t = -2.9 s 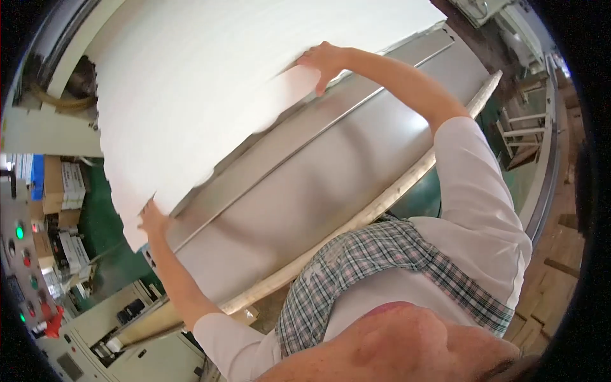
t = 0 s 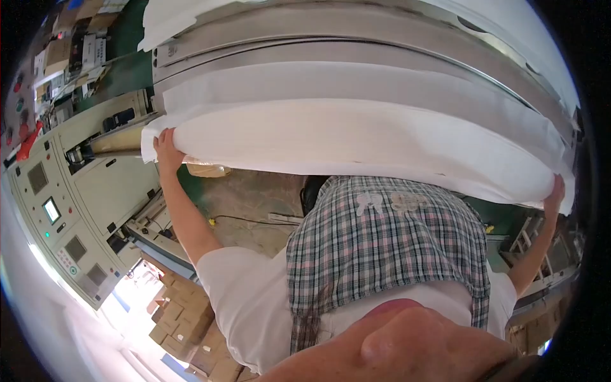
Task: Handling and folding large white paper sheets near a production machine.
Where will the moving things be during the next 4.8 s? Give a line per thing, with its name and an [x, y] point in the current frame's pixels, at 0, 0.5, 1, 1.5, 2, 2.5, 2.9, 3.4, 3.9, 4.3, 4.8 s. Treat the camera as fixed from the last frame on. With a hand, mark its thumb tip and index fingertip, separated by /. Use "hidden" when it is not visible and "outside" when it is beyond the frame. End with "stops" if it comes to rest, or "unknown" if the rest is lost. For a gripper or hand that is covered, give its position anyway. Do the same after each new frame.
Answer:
bundle of white paper sheets: [358, 134] [368, 104] [383, 101] [332, 97] [277, 90] [256, 95] [234, 97] [237, 92] [238, 92] [197, 108] [240, 89]
left hand: [182, 147]/[174, 129] [180, 93]/[192, 81] [348, 132]/[362, 118] [264, 97]/[259, 80] [188, 123]/[185, 117] [178, 122]/[180, 114] [156, 108]/[148, 104] [165, 98]/[157, 90] [164, 98]/[161, 92] [147, 99]/[145, 97] [163, 88]/[158, 82]
right hand: [552, 185]/[556, 171] [558, 158]/[549, 138] [545, 106]/[536, 95] [437, 130]/[430, 106] [283, 101]/[274, 82] [232, 120]/[228, 105] [221, 115]/[212, 115] [212, 103]/[205, 100] [165, 86]/[175, 60] [141, 94]/[146, 83] [185, 120]/[178, 117]

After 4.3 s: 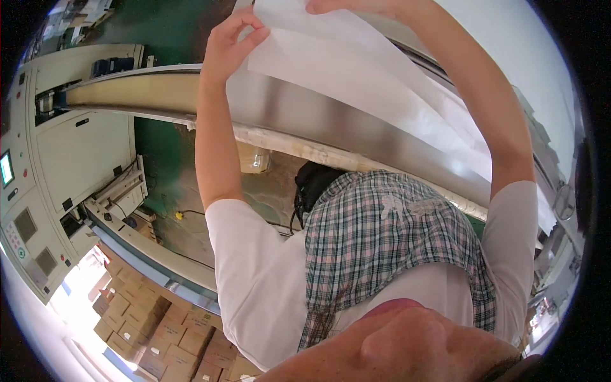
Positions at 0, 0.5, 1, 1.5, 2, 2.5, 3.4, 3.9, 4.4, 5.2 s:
bundle of white paper sheets: [415, 100] [418, 99] [436, 116] [460, 148] [502, 166] [461, 138] [454, 150] [389, 128] [374, 120] [389, 145]
left hand: [264, 32]/[260, 27] [257, 33]/[253, 23] [311, 34]/[301, 36] [268, 75]/[262, 66] [427, 121]/[416, 98] [433, 111]/[417, 106] [241, 103]/[205, 109] [166, 113]/[150, 122] [180, 93]/[170, 88] [259, 87]/[244, 99]
right hand: [315, 17]/[311, 10] [316, 91]/[305, 82] [471, 149]/[466, 135] [504, 187]/[503, 172] [542, 202]/[545, 196] [546, 180]/[547, 174] [530, 169]/[532, 156] [493, 172]/[486, 138] [489, 176]/[484, 150] [513, 206]/[508, 185]

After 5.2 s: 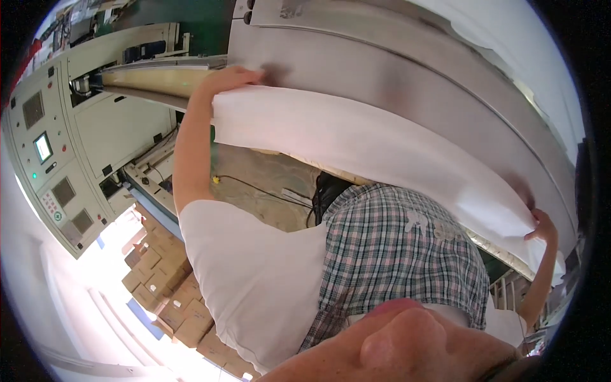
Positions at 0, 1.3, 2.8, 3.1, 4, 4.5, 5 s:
bundle of white paper sheets: [391, 148] [433, 180] [476, 203] [474, 207] [273, 133] [87, 93] [87, 93]
left hand: [261, 82]/[252, 89] [452, 194]/[466, 166] [531, 204]/[531, 188] [527, 206]/[527, 187] [448, 154]/[451, 133] [342, 10]/[348, 3] outside
right hand: [528, 239]/[530, 212] [517, 196]/[510, 205] [509, 217]/[508, 210] [515, 206]/[514, 198] [511, 152]/[501, 151] [521, 127]/[508, 127] [522, 133]/[508, 133]

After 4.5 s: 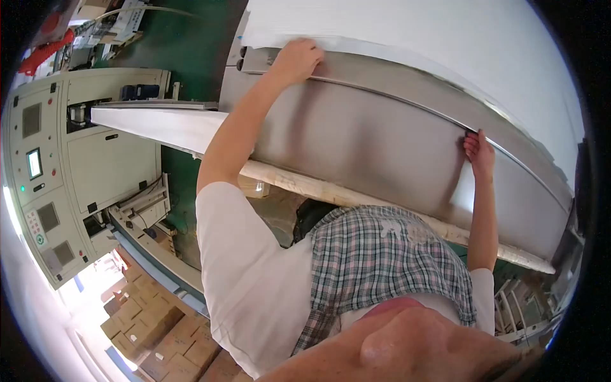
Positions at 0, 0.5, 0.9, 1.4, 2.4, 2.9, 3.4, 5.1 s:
bundle of white paper sheets: [430, 43] [430, 43] [430, 43] [406, 47] [427, 59] [492, 91] [520, 119] [498, 187]
left hand: [316, 59]/[321, 53] [236, 22]/[250, 23] [238, 18]/[253, 14] [245, 23]/[252, 25] [338, 56]/[340, 17] [314, 63]/[314, 20] [284, 59]/[288, 27] [261, 117]/[251, 93]
right hand: [481, 130]/[469, 135] [483, 135]/[470, 141] [488, 137]/[476, 141] [486, 142]/[473, 146] [428, 53]/[430, 42] [537, 163]/[542, 128] [563, 182]/[570, 164] [565, 237]/[569, 227]

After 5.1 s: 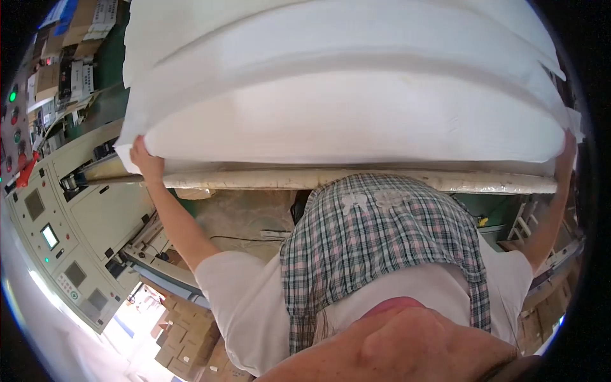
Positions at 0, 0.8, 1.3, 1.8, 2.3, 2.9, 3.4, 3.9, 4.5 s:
bundle of white paper sheets: [358, 110] [370, 107] [351, 103] [327, 90] [264, 100] [254, 104] [262, 103] [265, 99] [292, 109]
left hand: [158, 143]/[143, 132] [169, 130]/[180, 115] [205, 126]/[205, 116] [245, 139]/[238, 131] [189, 141]/[190, 137] [164, 141]/[158, 136] [148, 144]/[149, 138] [153, 131]/[152, 127] [160, 134]/[160, 131]
right hand: [562, 147]/[564, 133] [545, 128]/[537, 118] [530, 80]/[527, 69] [293, 122]/[269, 117] [242, 110]/[236, 108] [247, 131]/[236, 130] [232, 133]/[218, 128] [221, 135]/[208, 131] [279, 131]/[272, 123]

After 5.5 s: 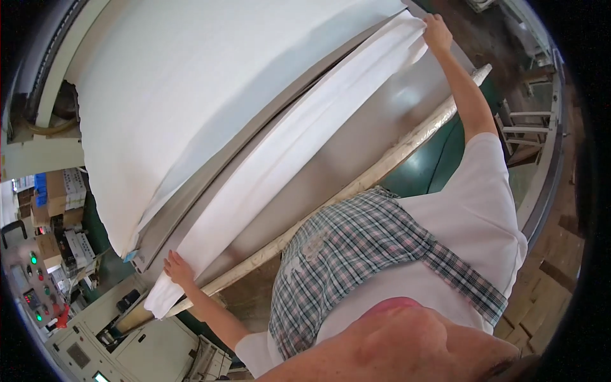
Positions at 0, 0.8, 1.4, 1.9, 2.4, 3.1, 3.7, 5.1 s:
bundle of white paper sheets: [282, 153] [290, 150] [278, 156] [280, 157] [266, 173] [245, 220] [206, 247] [248, 205]
left hand: [176, 253]/[171, 250] [182, 243]/[176, 242] [183, 242]/[176, 241] [184, 242]/[178, 241] [192, 243]/[191, 243] [190, 256]/[176, 266] [160, 277]/[154, 277] [29, 262]/[24, 260]
right hand: [427, 27]/[426, 19] [419, 49]/[420, 48] [425, 35]/[430, 43] [431, 19]/[433, 19] [408, 27]/[408, 25] [428, 57]/[435, 55] [370, 108]/[379, 100] [391, 129]/[402, 126]

